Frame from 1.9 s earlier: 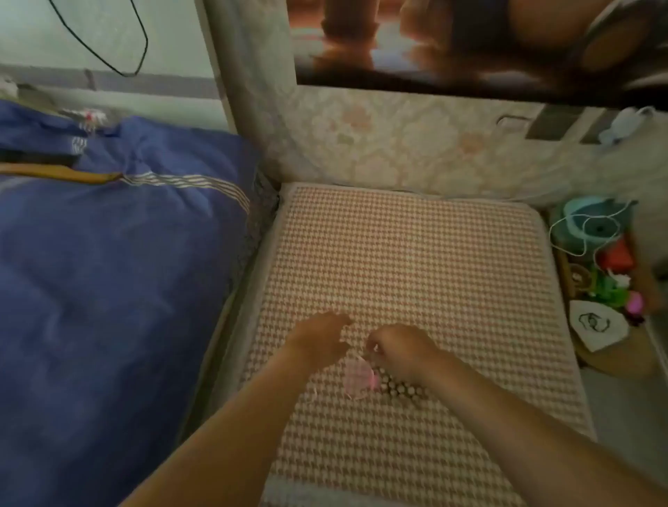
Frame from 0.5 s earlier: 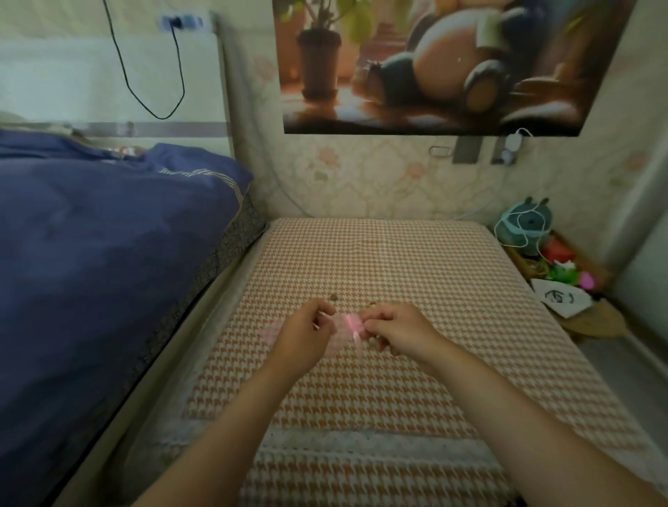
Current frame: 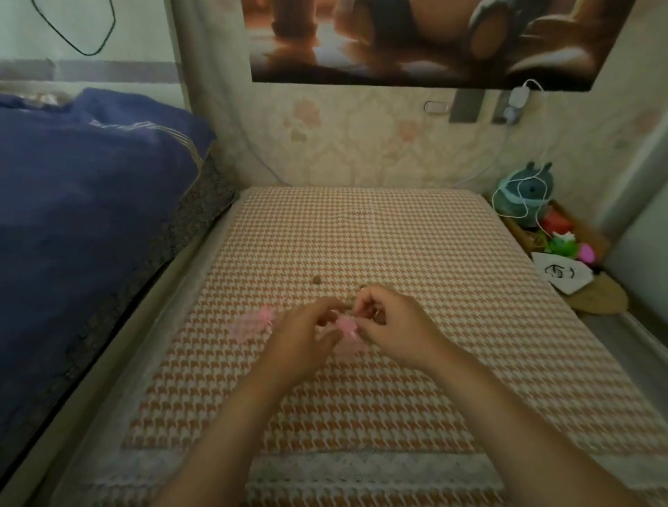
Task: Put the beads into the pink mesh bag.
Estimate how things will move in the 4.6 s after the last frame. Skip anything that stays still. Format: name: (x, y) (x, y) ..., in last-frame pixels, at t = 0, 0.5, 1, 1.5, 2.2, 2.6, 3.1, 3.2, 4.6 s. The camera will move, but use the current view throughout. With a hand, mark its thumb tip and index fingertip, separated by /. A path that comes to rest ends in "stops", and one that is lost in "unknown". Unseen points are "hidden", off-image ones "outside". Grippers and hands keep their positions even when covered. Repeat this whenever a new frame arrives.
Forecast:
pink mesh drawstring bag: (348, 338) (361, 347) (362, 374) (353, 354) (357, 353) (334, 376) (297, 351) (294, 337) (300, 316)
left hand: (342, 331)/(350, 305) (366, 323)/(365, 309) (356, 345)/(356, 352) (351, 322)/(350, 326) (357, 348)/(361, 341) (340, 353)/(324, 358) (299, 332)/(309, 307) (278, 312)/(282, 279) (286, 313)/(298, 317)
right hand: (357, 319)/(355, 315) (355, 316)/(360, 320) (358, 345)/(360, 344) (363, 331)/(367, 333) (358, 348)/(365, 349) (340, 359)/(350, 356) (313, 336)/(317, 344) (314, 325)/(313, 327) (319, 303)/(309, 295)

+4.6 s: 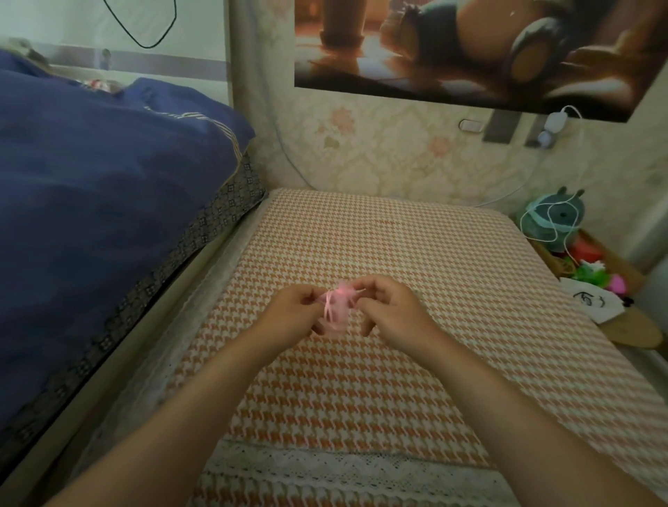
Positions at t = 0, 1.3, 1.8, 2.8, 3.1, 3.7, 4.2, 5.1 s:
pink mesh drawstring bag: (337, 310) (378, 345) (373, 344) (373, 345) (367, 345) (363, 369) (358, 374) (373, 338)
left hand: (323, 306)/(334, 311) (384, 316)/(375, 323) (370, 324)/(370, 331) (361, 326)/(361, 324) (353, 322)/(358, 315) (361, 336)/(356, 349) (366, 335)/(338, 351) (364, 326)/(369, 322)
right hand: (359, 298)/(349, 289) (377, 318)/(379, 333) (374, 327)/(374, 325) (385, 333)/(387, 342) (377, 321)/(360, 328) (371, 351)/(379, 352) (373, 353)/(371, 351) (392, 332)/(391, 334)

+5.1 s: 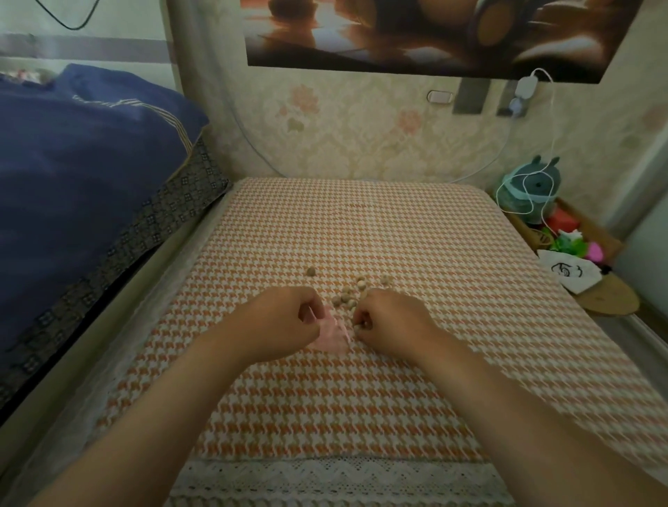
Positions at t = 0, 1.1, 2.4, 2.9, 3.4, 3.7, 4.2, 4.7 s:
pink mesh drawstring bag: (330, 333) (331, 331) (326, 325) (347, 328) (344, 320) (344, 318) (343, 325) (354, 320)
left hand: (318, 322)/(325, 316) (322, 307)/(332, 302) (319, 300)/(331, 294) (339, 303)/(352, 293) (333, 301)/(344, 287) (333, 301)/(342, 286) (336, 303)/(353, 296) (344, 298)/(355, 291)
right hand: (356, 323)/(355, 326) (345, 309)/(331, 311) (328, 297)/(323, 297) (362, 306)/(349, 301) (363, 316)/(367, 318) (359, 305)/(362, 311) (337, 298)/(334, 297) (370, 299)/(360, 278)

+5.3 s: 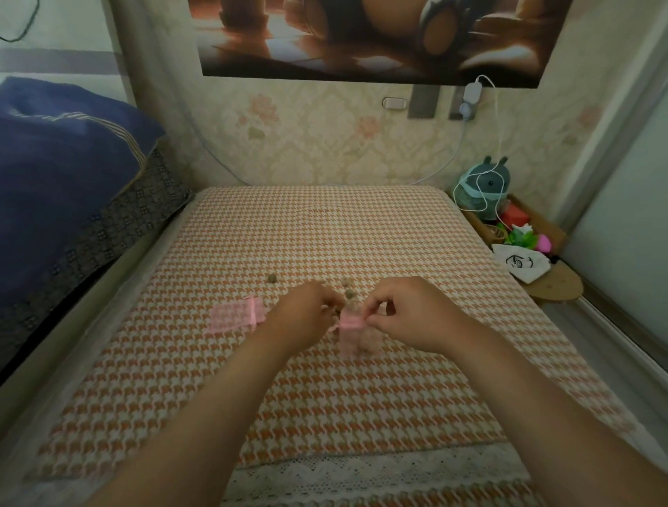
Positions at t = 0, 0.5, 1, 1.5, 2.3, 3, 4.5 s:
pink mesh drawstring bag: (357, 335) (363, 341) (364, 338) (362, 336) (361, 335) (357, 333) (309, 326)
left hand: (331, 306)/(344, 302) (333, 312)/(336, 309) (374, 305)/(366, 309) (341, 290)/(351, 292) (352, 281)/(344, 282) (350, 300)/(346, 317) (306, 304)/(312, 300)
right hand: (363, 317)/(361, 319) (368, 319)/(365, 322) (373, 325)/(370, 327) (368, 324)/(364, 324) (365, 319)/(369, 322) (359, 316)/(355, 307) (348, 289)/(338, 285)

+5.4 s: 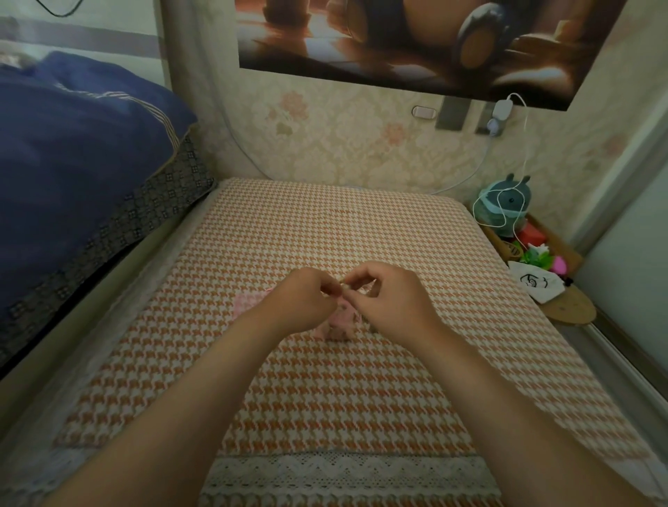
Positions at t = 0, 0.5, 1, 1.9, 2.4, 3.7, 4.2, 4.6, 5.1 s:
left hand: (333, 293)/(344, 290) (333, 295)/(342, 289) (313, 307)/(328, 297) (352, 292)/(354, 284) (340, 294)/(345, 292) (333, 293)/(339, 285) (318, 292)/(326, 283) (325, 301)/(329, 295) (343, 266)/(339, 261)
right hand: (341, 286)/(343, 282) (345, 300)/(334, 300) (361, 303)/(350, 302) (356, 302)/(349, 305) (376, 293)/(366, 289) (343, 292)/(340, 292) (359, 306)/(354, 307) stops

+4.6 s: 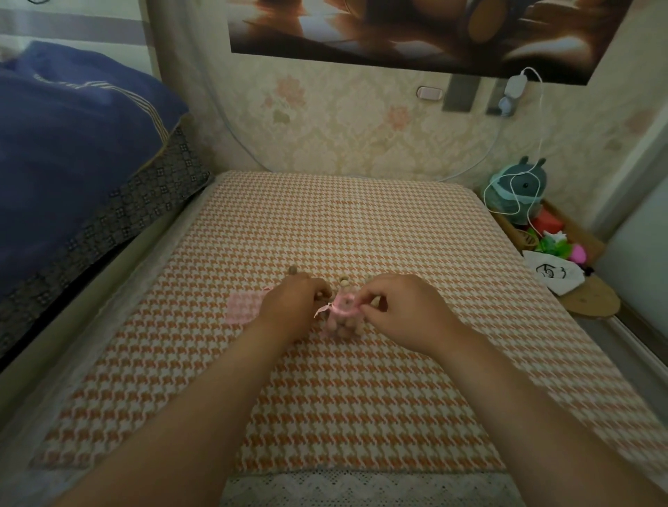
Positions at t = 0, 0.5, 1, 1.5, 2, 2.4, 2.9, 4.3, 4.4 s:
left hand: (325, 300)/(330, 294) (342, 262)/(337, 257) (360, 295)/(358, 293) (341, 295)/(348, 288) (340, 292)/(346, 283) (339, 294)/(346, 285) (314, 284)/(330, 277) (347, 291)/(351, 289) (343, 292)/(350, 291)
right hand: (357, 305)/(354, 305) (358, 303)/(354, 303) (360, 304)/(356, 301) (370, 312)/(365, 305) (367, 283)/(368, 281) (344, 291)/(342, 281) (357, 299)/(350, 294) (357, 302)/(351, 302) (359, 302)/(351, 300)

